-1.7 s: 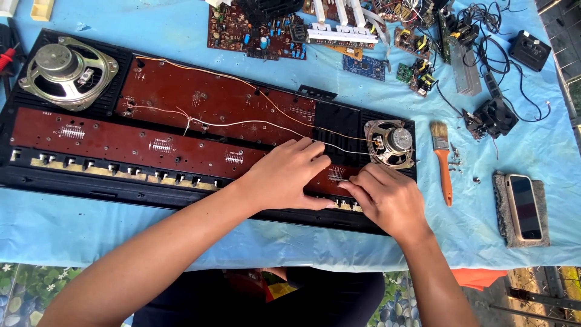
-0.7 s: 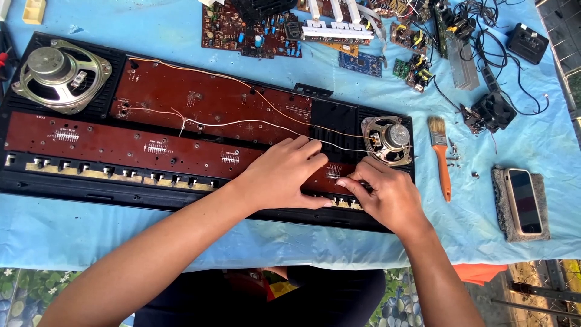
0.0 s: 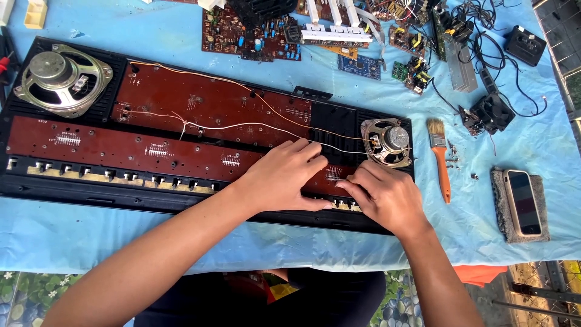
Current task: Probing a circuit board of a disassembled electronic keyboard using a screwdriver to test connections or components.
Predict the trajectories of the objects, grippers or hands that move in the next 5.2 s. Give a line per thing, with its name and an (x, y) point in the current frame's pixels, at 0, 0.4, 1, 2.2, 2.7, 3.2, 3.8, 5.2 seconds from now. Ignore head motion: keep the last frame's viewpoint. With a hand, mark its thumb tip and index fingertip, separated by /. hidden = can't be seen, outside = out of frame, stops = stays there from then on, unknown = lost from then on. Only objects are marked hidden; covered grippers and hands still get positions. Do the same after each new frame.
left hand: (326, 205)/(321, 167) (326, 205)/(321, 166) (325, 205)/(321, 167) (326, 204)/(320, 167) (326, 205)/(321, 167) (326, 205)/(321, 166) (326, 206)/(322, 167) (326, 221)/(322, 166)

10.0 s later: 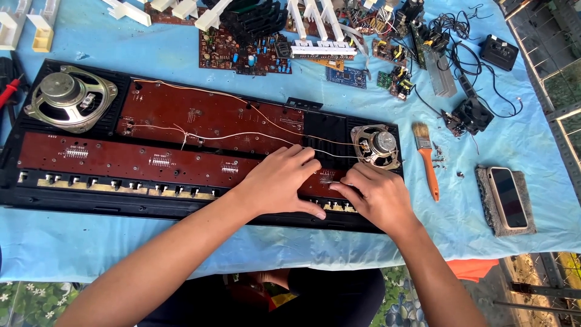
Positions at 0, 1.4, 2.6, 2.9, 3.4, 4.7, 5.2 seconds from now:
small metal screwdriver: (346, 185) (348, 179) (347, 189) (341, 185) (339, 183) (336, 178) (344, 181)

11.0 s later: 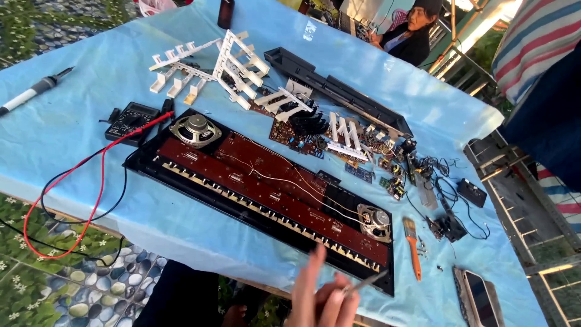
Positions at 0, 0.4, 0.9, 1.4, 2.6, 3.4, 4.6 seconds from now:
small metal screwdriver: (365, 282) (371, 296) (412, 299) (352, 232) hidden (348, 229) (349, 226)
left hand: (340, 304)/(320, 247) (362, 313)/(353, 291) (366, 227)/(366, 180) (328, 260)/(331, 213) (332, 253)/(331, 207) stops
right hand: (321, 292)/(315, 272) (338, 299)/(359, 284) (414, 299)/(411, 282) (359, 236)/(356, 235) (363, 242)/(352, 242) (352, 233)/(349, 227) (352, 225)/(355, 228)

